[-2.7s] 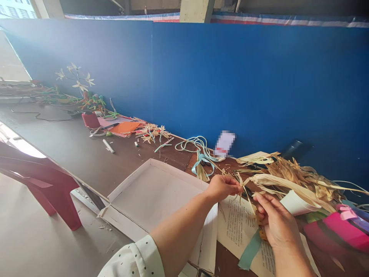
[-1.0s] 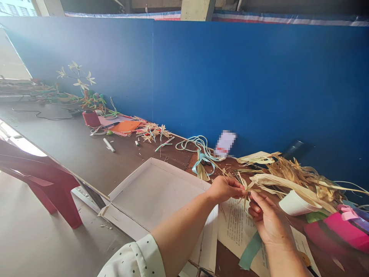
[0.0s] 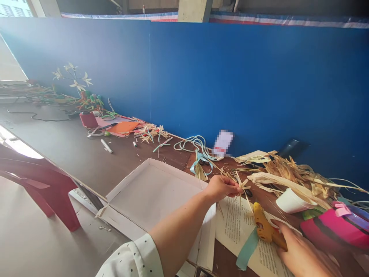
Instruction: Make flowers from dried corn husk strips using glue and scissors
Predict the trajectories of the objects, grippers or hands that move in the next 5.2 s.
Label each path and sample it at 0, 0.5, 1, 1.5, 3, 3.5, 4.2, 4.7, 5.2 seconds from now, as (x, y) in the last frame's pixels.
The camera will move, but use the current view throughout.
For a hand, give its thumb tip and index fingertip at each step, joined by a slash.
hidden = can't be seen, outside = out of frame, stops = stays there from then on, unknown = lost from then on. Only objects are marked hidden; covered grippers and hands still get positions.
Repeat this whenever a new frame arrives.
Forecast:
corn husk flower: (242, 187) (238, 182) (238, 182) (238, 181) (239, 182) (239, 181) (236, 177) (237, 178) (238, 180)
yellow hot glue gun: (266, 229) (283, 210) (266, 211) (265, 211) (266, 212) (267, 212) (282, 217) (268, 228) (295, 258)
left hand: (249, 190)/(240, 189) (244, 185)/(236, 185) (239, 185)/(237, 185) (239, 184)/(236, 184) (239, 184)/(238, 185) (241, 184)/(238, 185) stops
right hand: (284, 242)/(273, 223) (278, 221)/(280, 217) (263, 224)/(259, 216) (260, 222)/(258, 218) (261, 223)/(258, 220) (262, 225)/(258, 221) (275, 227)/(273, 216) (285, 240)/(281, 232) (276, 204)/(278, 202)

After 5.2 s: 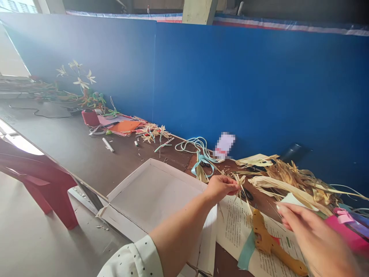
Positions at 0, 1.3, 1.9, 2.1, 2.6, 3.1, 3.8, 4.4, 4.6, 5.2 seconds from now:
left hand: (244, 186)/(238, 187) (239, 188)/(238, 187) (239, 188)/(237, 187) (238, 188)/(237, 187) (237, 188)/(238, 186) (237, 187)/(241, 186) (236, 188)/(241, 189) (234, 185)/(238, 184) (235, 185)/(237, 183) (241, 182)/(238, 182)
right hand: (278, 209)/(280, 207) (240, 186)/(243, 188) (240, 187)/(242, 188) (241, 187)/(242, 188) (240, 187)/(242, 188) (240, 188)/(242, 188) (241, 188)/(241, 189) (241, 186)/(241, 184) (243, 186)/(247, 183) (237, 187)/(237, 186)

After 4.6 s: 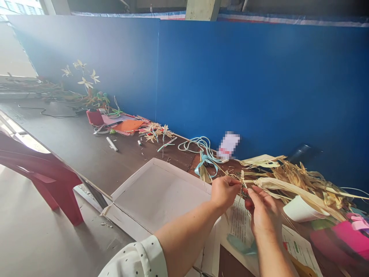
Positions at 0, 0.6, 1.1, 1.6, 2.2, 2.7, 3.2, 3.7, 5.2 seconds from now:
left hand: (240, 186)/(242, 185) (246, 183)/(243, 183) (245, 186)/(246, 182) (248, 183)/(247, 182) (248, 184)/(245, 185) (248, 186)/(243, 185) (248, 186)/(245, 184) (245, 187)/(250, 185) (249, 193)/(253, 193)
right hand: (248, 188)/(252, 185) (242, 189)/(241, 187) (247, 189)/(246, 187) (245, 189)/(244, 186) (245, 189)/(244, 186) (245, 188)/(245, 185) (245, 189)/(245, 185) (245, 189)/(246, 186) (250, 188)/(245, 190)

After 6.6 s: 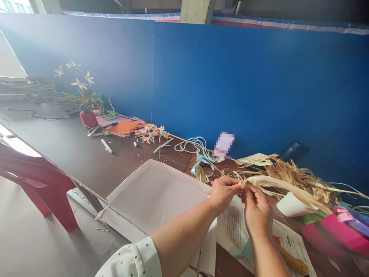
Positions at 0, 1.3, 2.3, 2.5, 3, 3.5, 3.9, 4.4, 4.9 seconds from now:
left hand: (250, 184)/(248, 188) (240, 184)/(242, 182) (247, 184)/(241, 183) (246, 183)/(240, 183) (244, 181)/(239, 182) (243, 180)/(237, 181) (250, 193)/(244, 191) (248, 190)/(242, 188) (249, 190)/(242, 188)
right hand: (244, 187)/(242, 186) (261, 188)/(254, 185) (249, 187)/(249, 190) (247, 187)/(247, 190) (244, 187)/(244, 190) (254, 187)/(249, 187) (254, 185)/(249, 188) (252, 186)/(251, 194) (251, 187)/(250, 193)

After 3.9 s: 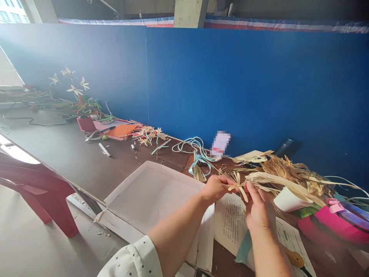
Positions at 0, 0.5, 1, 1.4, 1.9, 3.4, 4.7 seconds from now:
left hand: (244, 189)/(239, 188) (242, 186)/(237, 185) (243, 186)/(237, 185) (244, 192)/(238, 189) (245, 198)/(240, 195) (239, 182)/(234, 182) (241, 180)/(237, 180)
right hand: (248, 182)/(245, 185) (246, 183)/(246, 191) (245, 183)/(245, 189) (256, 181)/(250, 181) (241, 184)/(242, 187) (232, 187)/(231, 183) (235, 184)/(235, 184)

